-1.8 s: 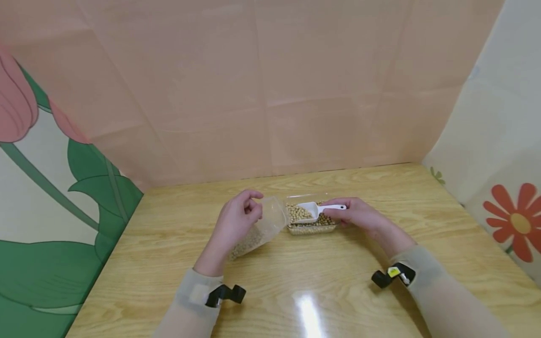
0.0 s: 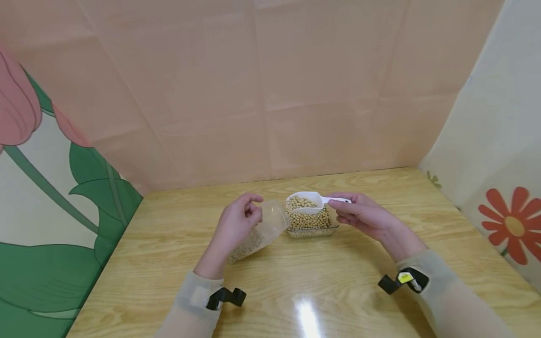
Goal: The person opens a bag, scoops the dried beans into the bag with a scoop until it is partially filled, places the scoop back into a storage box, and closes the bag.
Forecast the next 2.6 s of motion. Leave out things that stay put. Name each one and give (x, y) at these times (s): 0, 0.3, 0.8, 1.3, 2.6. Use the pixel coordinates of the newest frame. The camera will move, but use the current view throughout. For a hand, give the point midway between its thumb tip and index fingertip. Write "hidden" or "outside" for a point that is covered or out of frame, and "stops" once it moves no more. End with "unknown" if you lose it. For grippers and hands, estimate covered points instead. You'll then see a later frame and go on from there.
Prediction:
white plastic scoop: (314, 202) (307, 203) (296, 206) (292, 207) (300, 200)
right hand: (337, 202) (330, 203) (319, 205) (313, 205) (320, 198)

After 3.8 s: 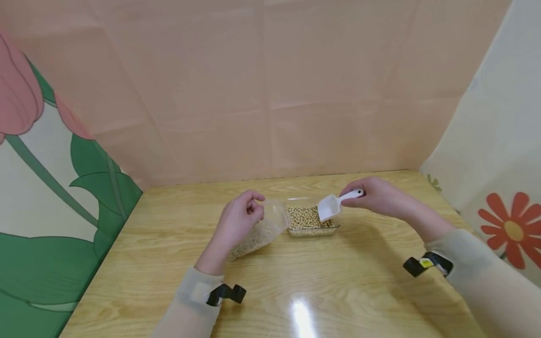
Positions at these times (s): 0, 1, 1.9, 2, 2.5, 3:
white plastic scoop: (336, 204) (324, 212) (315, 217) stops
right hand: (350, 202) (338, 210) (330, 217) stops

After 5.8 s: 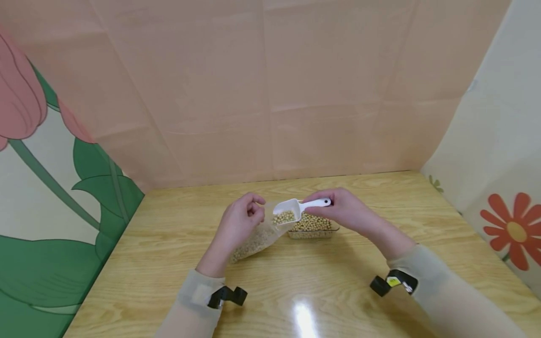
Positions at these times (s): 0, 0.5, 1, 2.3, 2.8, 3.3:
white plastic scoop: (296, 208) (294, 209) (299, 207) (337, 204) (334, 206) (330, 208)
right hand: (314, 209) (311, 209) (319, 207) (356, 203) (350, 205) (344, 205)

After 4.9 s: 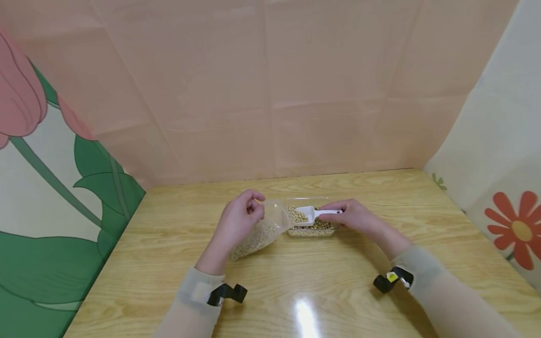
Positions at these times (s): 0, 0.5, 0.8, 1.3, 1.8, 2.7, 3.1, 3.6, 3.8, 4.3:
white plastic scoop: (312, 215) (311, 213) (312, 211) (318, 207) (317, 204) (301, 206) (298, 206) (302, 203) (312, 198) (332, 199)
right hand: (329, 215) (329, 213) (332, 212) (339, 208) (340, 205) (320, 206) (315, 208) (320, 205) (330, 199) (350, 199)

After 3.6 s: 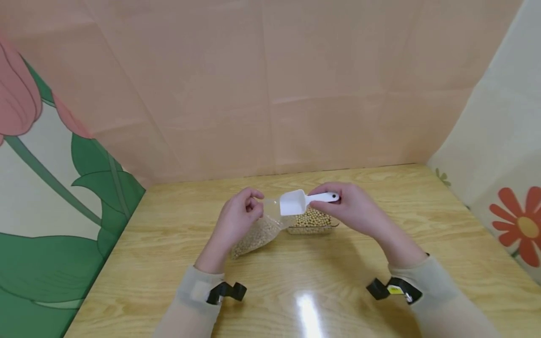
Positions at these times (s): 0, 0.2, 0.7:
white plastic scoop: (302, 201) (312, 195) (332, 197)
right hand: (320, 203) (331, 196) (351, 197)

